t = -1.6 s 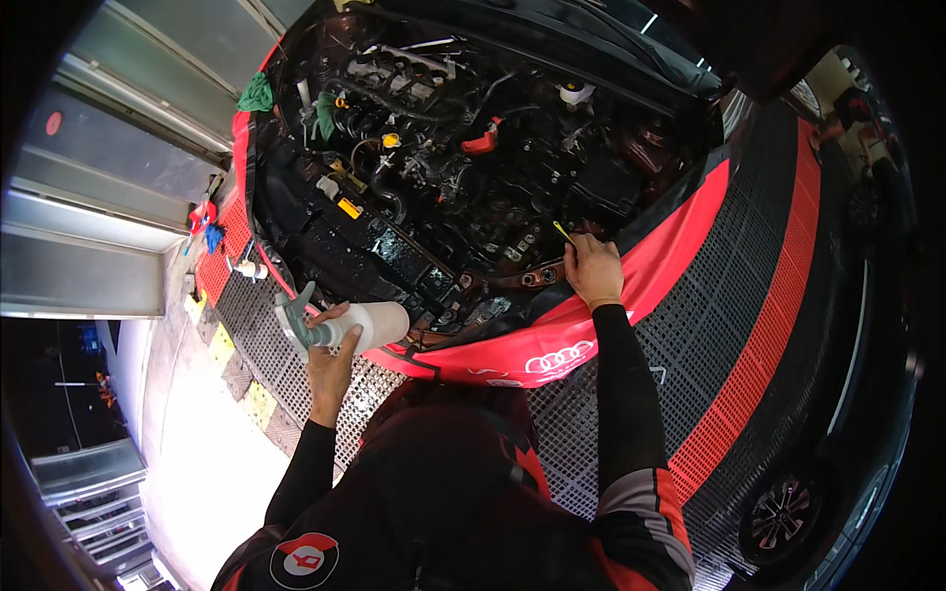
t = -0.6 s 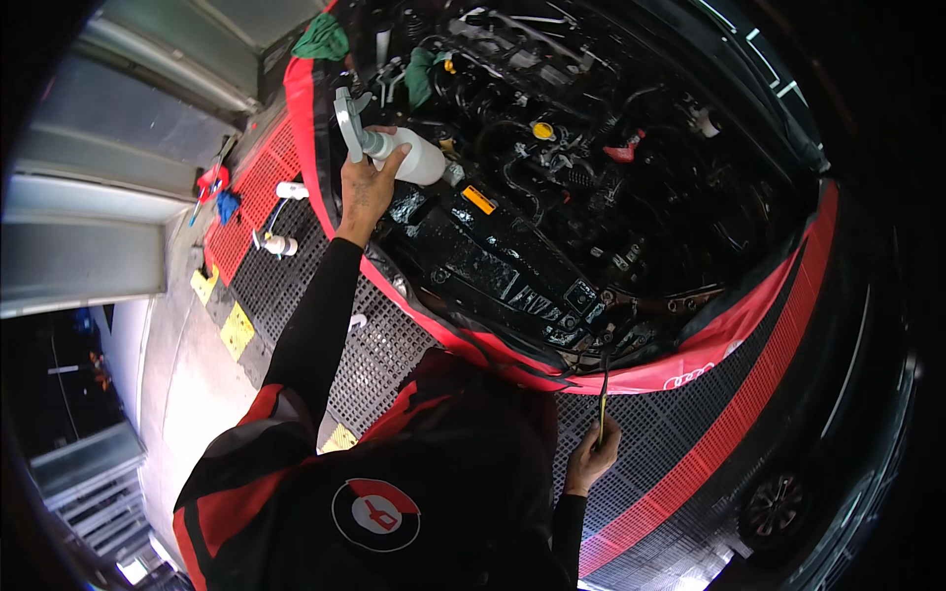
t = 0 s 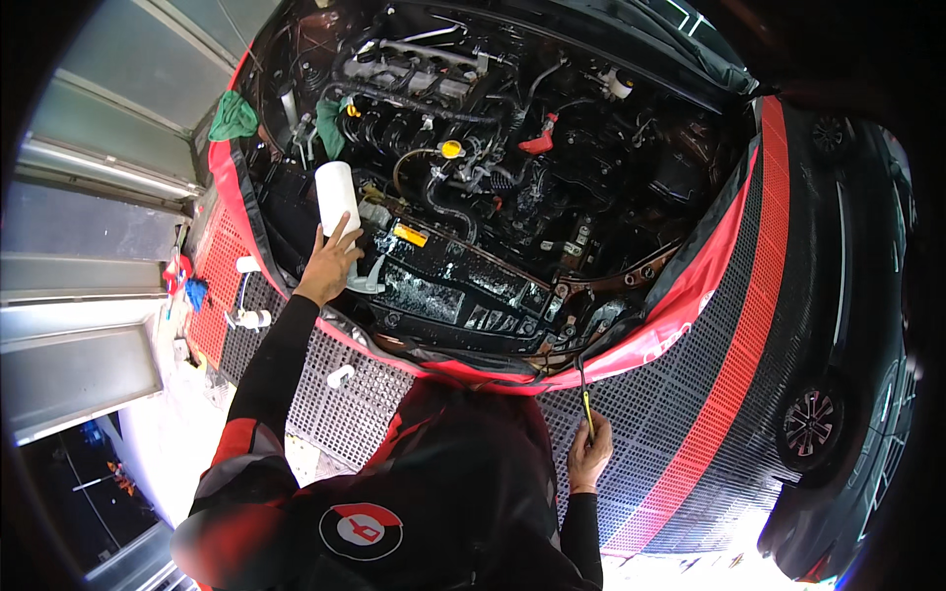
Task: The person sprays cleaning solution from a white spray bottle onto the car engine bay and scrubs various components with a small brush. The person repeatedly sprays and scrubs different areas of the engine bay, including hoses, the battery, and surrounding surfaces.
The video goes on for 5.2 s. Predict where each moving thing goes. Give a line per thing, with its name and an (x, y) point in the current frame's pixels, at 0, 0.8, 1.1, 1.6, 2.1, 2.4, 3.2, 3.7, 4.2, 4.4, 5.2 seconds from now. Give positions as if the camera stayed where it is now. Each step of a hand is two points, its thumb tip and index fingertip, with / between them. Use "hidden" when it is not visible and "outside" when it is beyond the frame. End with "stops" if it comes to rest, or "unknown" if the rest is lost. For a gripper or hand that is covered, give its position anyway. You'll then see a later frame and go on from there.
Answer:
white spray bottle: (341, 216) (331, 183) stops
small yellow-handled brush: (587, 405) (593, 330) (576, 239) (542, 130) (527, 121) (530, 129) (532, 119) (526, 118) (531, 127) (527, 115) (535, 117)
left hand: (337, 275)/(358, 256) (421, 157)/(412, 137) (496, 97)/(476, 70) (489, 105)/(486, 80) (493, 104)/(485, 82) (490, 110)/(486, 83) (490, 111)/(489, 85) (490, 108)/(488, 91) stops
right hand: (586, 422)/(590, 416) (599, 348)/(600, 340) (582, 258)/(582, 253) (546, 139)/(544, 133) (534, 135)/(531, 127) (537, 136)/(531, 128) (539, 135)/(533, 126) (529, 129)/(525, 123) (534, 131)/(531, 125) (531, 133)/(528, 125) (534, 123)/(534, 120)

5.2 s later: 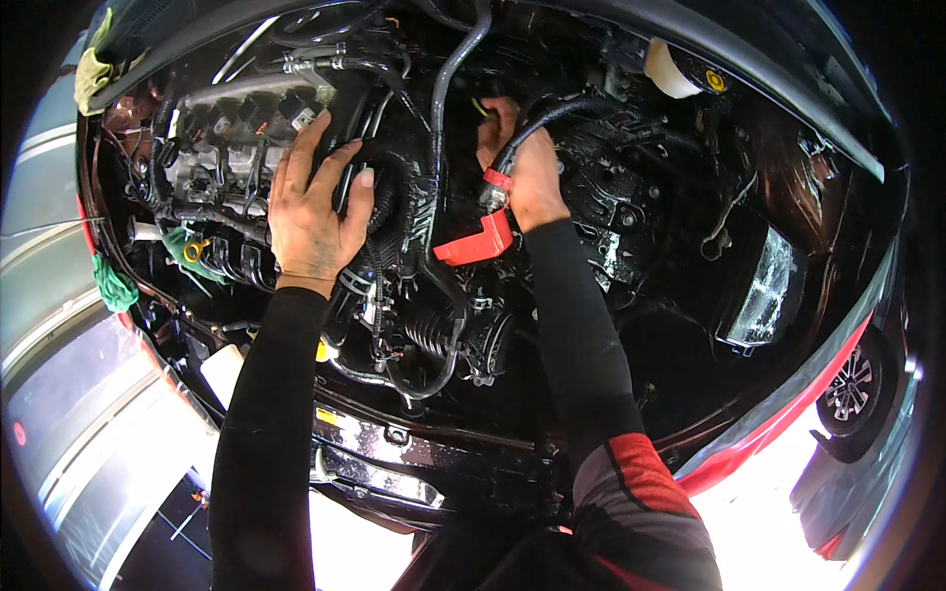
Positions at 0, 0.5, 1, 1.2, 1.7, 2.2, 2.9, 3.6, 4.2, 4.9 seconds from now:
small yellow-handled brush: (482, 109) (487, 100) (461, 92) (467, 90) (466, 96) (486, 91) (476, 92) (460, 107) (457, 107) (463, 102)
right hand: (482, 127)/(482, 114) (479, 122)/(486, 109) (465, 123)/(465, 99) (466, 124)/(470, 102) (463, 123)/(471, 103) (477, 123)/(486, 102) (462, 126)/(474, 107) (455, 133)/(459, 111) (454, 135)/(456, 119) (463, 122)/(467, 123)

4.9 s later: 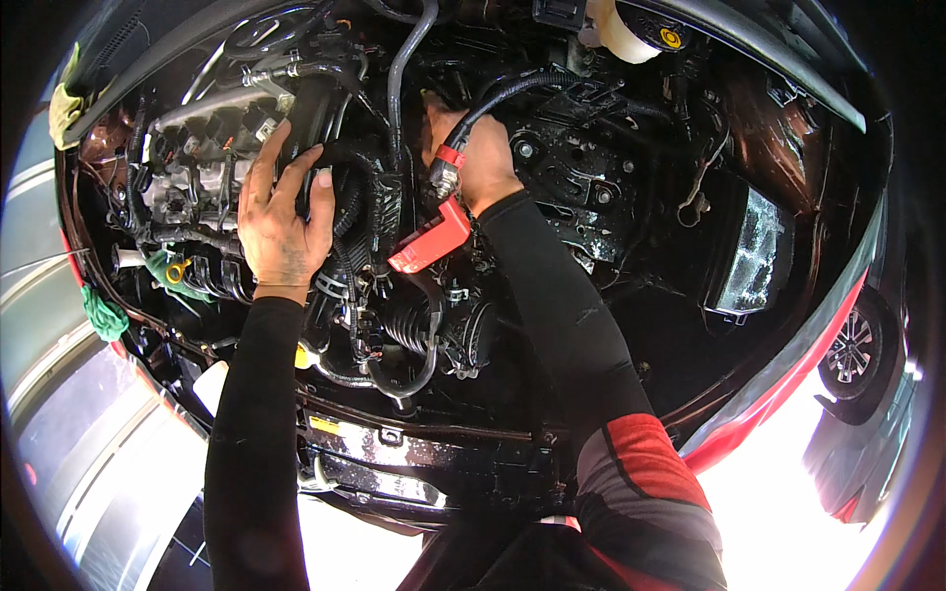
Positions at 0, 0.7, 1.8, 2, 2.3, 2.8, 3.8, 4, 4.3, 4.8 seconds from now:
small yellow-handled brush: (426, 96) (450, 89) (452, 108) (424, 97) (413, 126) hidden hidden hidden hidden (457, 96)
right hand: (427, 116)/(432, 117) (448, 109)/(456, 84) (457, 130)/(454, 121) (432, 122)/(435, 105) (422, 141)/(428, 141) (423, 155)/(424, 148) (424, 148)/(427, 153) (419, 130)/(428, 137) (427, 138)/(433, 131) (451, 115)/(462, 116)

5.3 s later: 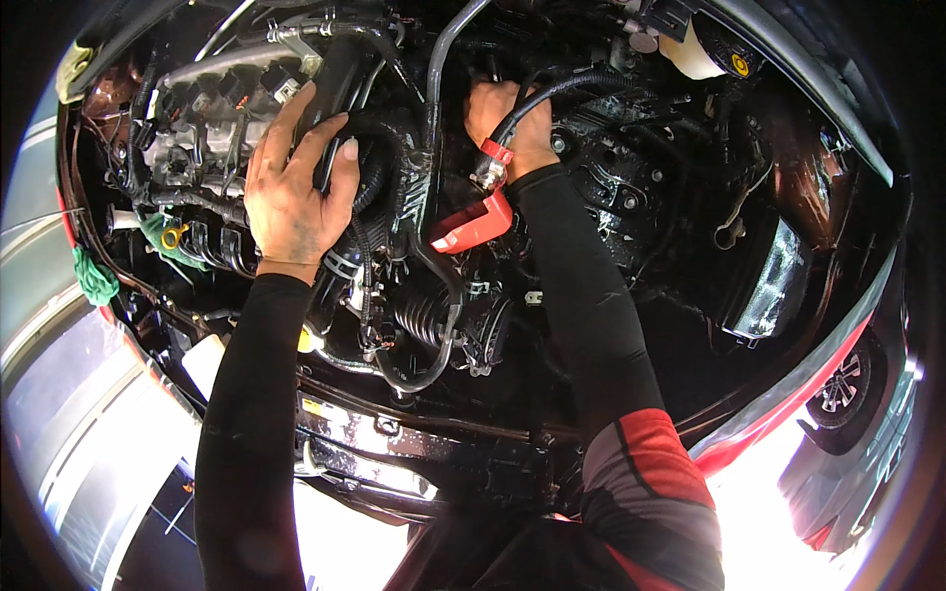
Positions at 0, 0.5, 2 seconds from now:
right hand: (473, 107)/(486, 103) (498, 113)/(496, 99) (450, 128)/(453, 121)

